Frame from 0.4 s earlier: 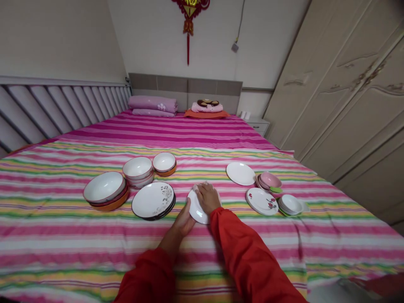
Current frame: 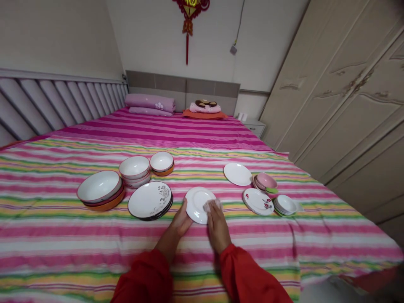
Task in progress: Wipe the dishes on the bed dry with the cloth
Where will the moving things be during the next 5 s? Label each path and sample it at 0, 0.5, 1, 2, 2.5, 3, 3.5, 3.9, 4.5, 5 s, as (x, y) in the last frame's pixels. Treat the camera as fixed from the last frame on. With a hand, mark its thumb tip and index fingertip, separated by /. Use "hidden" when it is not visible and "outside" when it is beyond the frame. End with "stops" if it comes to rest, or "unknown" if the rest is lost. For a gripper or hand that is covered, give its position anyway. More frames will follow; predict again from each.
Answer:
small white wiping cloth: (213, 205) (191, 192) (212, 201) (195, 207) (200, 191) (198, 215) (199, 189) (206, 212) (200, 191) (208, 210)
right hand: (208, 214)/(206, 201) (187, 198)/(184, 192) (207, 209)/(204, 200) (192, 221)/(185, 208) (199, 190)/(196, 187) (197, 229)/(191, 214) (197, 190)/(194, 186) (201, 223)/(200, 208) (200, 191)/(197, 187) (207, 223)/(204, 205)

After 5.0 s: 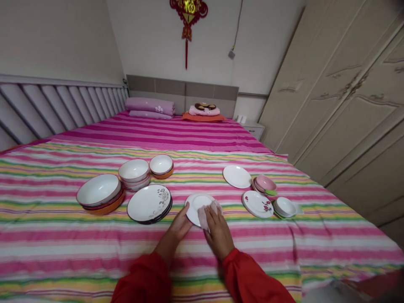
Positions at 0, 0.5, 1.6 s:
small white floral plate: (203, 210) (213, 195) (201, 207)
small white wiping cloth: (208, 213) (228, 191) (192, 199)
left hand: (191, 202)/(198, 199) (184, 199)/(193, 195) (182, 198)/(195, 193)
right hand: (207, 227)/(204, 208) (225, 189)/(223, 187) (182, 212)/(184, 196)

